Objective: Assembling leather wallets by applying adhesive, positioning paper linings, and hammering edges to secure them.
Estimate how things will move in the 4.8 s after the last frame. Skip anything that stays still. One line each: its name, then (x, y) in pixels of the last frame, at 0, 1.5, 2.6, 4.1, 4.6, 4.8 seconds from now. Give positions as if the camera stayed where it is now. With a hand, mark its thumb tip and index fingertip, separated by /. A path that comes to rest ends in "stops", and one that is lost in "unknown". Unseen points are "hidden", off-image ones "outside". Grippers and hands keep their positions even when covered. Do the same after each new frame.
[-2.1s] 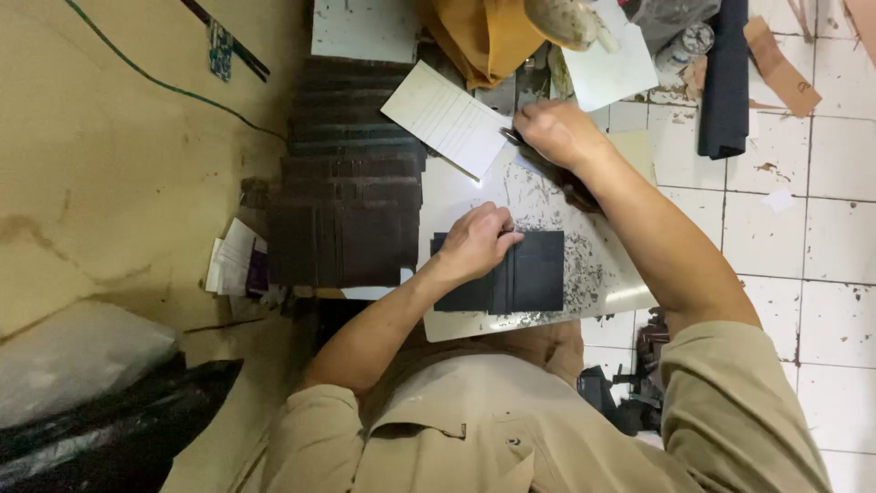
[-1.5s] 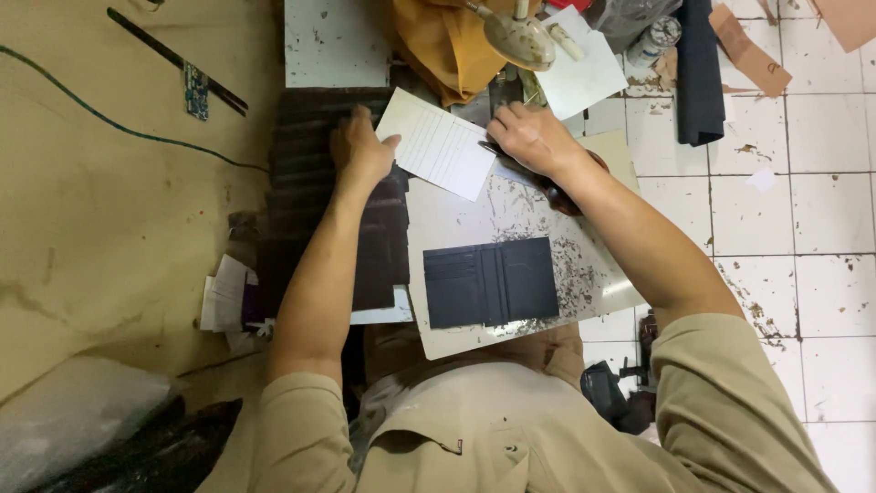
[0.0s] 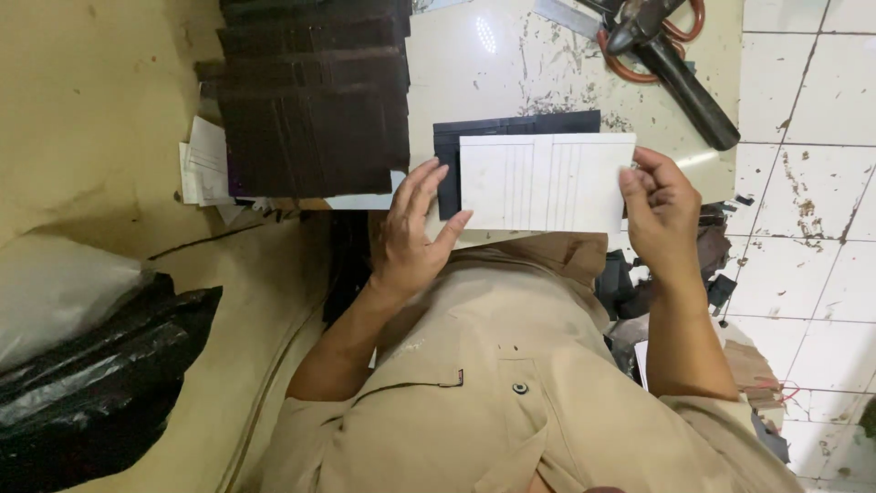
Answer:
white lined paper template: (546, 182) (509, 163) (516, 166) (508, 161) (509, 162) (514, 167)
left hand: (468, 216)/(444, 169) (483, 203)/(472, 144) (478, 211)/(464, 151) (477, 200)/(469, 149) (476, 191)/(469, 142) (474, 190)/(466, 142)
right hand: (624, 169)/(628, 147) (568, 163)/(580, 123) (562, 168)/(575, 128) (560, 174)/(577, 125) stops

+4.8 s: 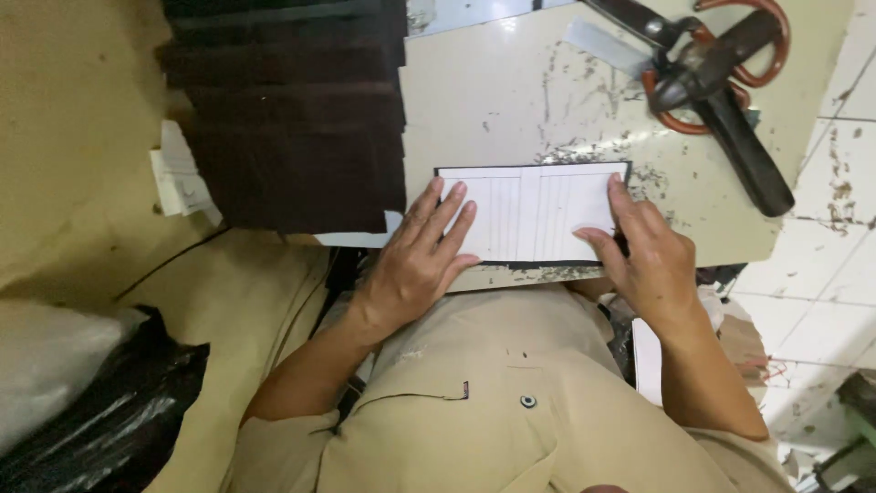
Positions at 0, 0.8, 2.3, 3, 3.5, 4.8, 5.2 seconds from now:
thin yellow marking stick: hidden hidden (520, 306) (492, 338) (513, 326) (514, 300) (556, 305)
left hand: (484, 256)/(477, 207) (485, 253)/(480, 203) (490, 243)/(554, 229) (496, 244)/(557, 232) (497, 237)/(555, 233) (495, 240)/(552, 229) (486, 242)/(554, 230)
right hand: (582, 232)/(613, 180) (580, 228)/(609, 176) (555, 323)/(539, 310) (516, 307)/(544, 301) (475, 311)/(464, 300) (490, 285)/(485, 289) (534, 289)/(521, 289)

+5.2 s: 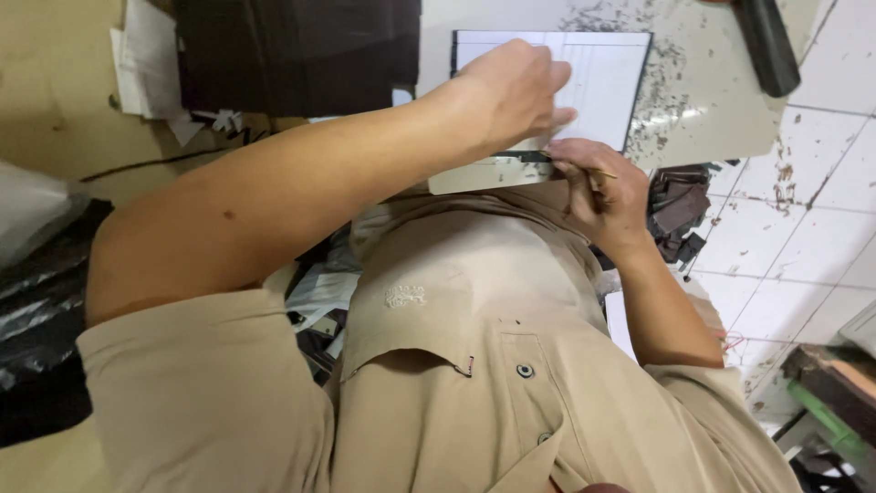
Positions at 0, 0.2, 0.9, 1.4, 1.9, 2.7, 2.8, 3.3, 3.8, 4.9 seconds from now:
thin yellow marking stick: (591, 170) (609, 170) (668, 171) (726, 116) (716, 59) (676, 171) (674, 174) (739, 73) (713, 59) (477, 98)
left hand: (505, 130)/(575, 117) (504, 125)/(573, 116) (529, 108)/(615, 128) (545, 77)/(623, 137) (530, 84)/(622, 134) (539, 80)/(626, 133) (540, 80)/(622, 136) (544, 82)/(630, 141) (509, 119)/(552, 100) (552, 130)/(557, 85)
right hand: (567, 156)/(552, 156) (589, 158)/(574, 155) (641, 159)/(645, 153) (721, 114)/(699, 101) (704, 46)/(684, 42) (662, 157)/(660, 146) (660, 164)/(661, 156) (739, 66)/(711, 62) (720, 49)/(690, 45) (460, 112)/(469, 110)

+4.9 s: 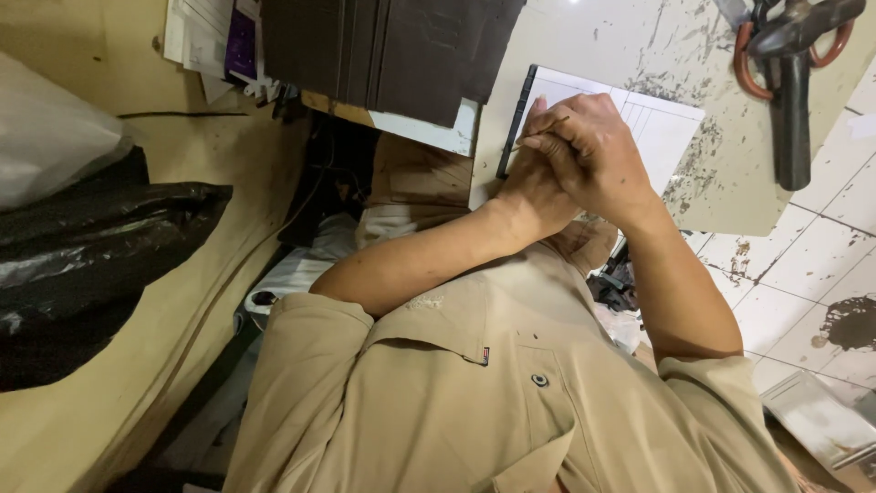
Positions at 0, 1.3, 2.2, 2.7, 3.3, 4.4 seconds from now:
white lined paper template: (609, 141) (603, 142) (602, 143) (564, 211) (603, 223) (665, 74)
black leather wallet panel: (517, 120) (517, 120) (517, 120) (557, 118) (766, 222) hidden
thin yellow marking stick: (545, 130) (561, 54) (604, 92) (626, 110) hidden hidden
left hand: (588, 172)/(602, 133) (608, 182)/(619, 141) (600, 190)/(629, 115) (534, 206)/(533, 185) (597, 192)/(601, 170) (721, 34)/(710, 25)
right hand: (525, 139)/(533, 139) (555, 69)/(547, 67) (740, 22)/(711, 12) (605, 156)/(627, 94) outside outside

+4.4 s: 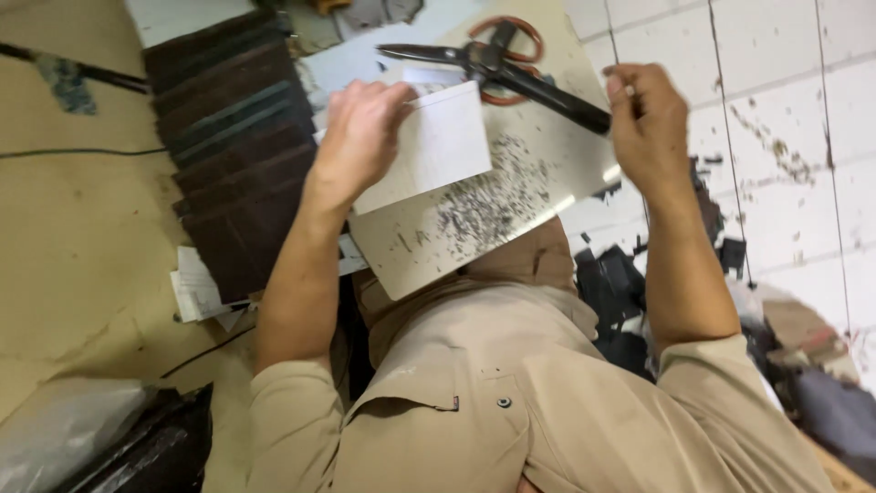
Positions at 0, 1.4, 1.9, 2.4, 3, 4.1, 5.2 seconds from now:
white lined paper template: (411, 148) (382, 83) stops
thin yellow marking stick: hidden (386, 98) (383, 92) (374, 88) (375, 83) (406, 87) (406, 87)
black-handled hammer: (534, 88) (534, 88) (534, 88) (534, 88) (534, 88) (534, 75) (455, 182)
dark brown leather wallet panel: (208, 34) (208, 34) (208, 34) (208, 34) (212, 29) (416, 212) (419, 213)
left hand: (417, 110)/(411, 109) outside unknown
right hand: (612, 82)/(609, 74) (376, 125)/(367, 104) (381, 119)/(375, 103) (367, 116)/(362, 99) (364, 120)/(362, 92) (514, 83)/(527, 49) (450, 186)/(428, 157)

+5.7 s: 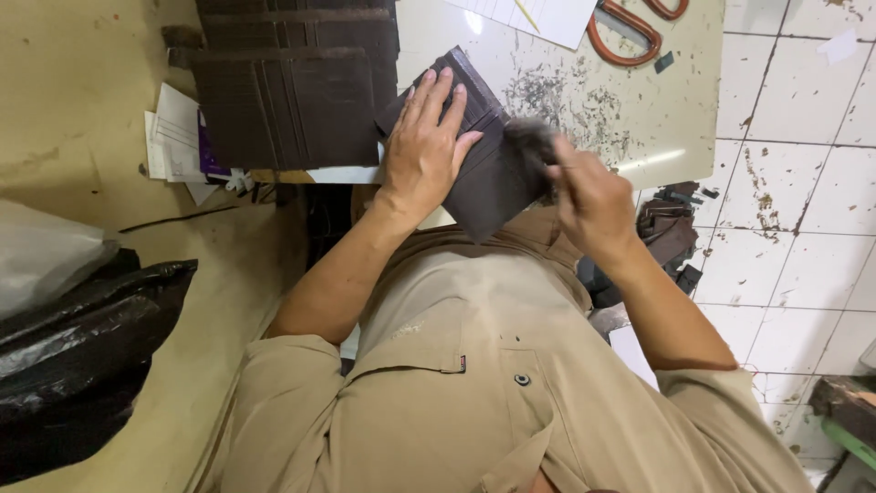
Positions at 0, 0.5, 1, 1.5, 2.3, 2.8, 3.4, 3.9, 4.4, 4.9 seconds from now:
black-handled hammer: (550, 164) (685, 51) (682, 59) stops
dark brown leather wallet panel: (468, 147) (479, 150) (493, 168) (498, 159) (499, 162) (496, 165) (493, 162) stops
left hand: (479, 133)/(463, 88) (477, 123)/(434, 48) (453, 111)/(445, 103) (458, 136)/(439, 88) (452, 123)/(437, 94) (463, 133)/(439, 73) (470, 128)/(452, 82) (479, 133)/(464, 91) (491, 137)/(481, 98) (505, 147)/(492, 105)
right hand: (560, 165)/(559, 132) (666, 53)/(684, 15) (467, 106)/(473, 74) (448, 86)/(444, 75) (454, 93)/(441, 83) (458, 105)/(455, 86) (479, 105)/(468, 97) (494, 109)/(486, 103) (508, 116)/(492, 112) (506, 133)/(501, 119)

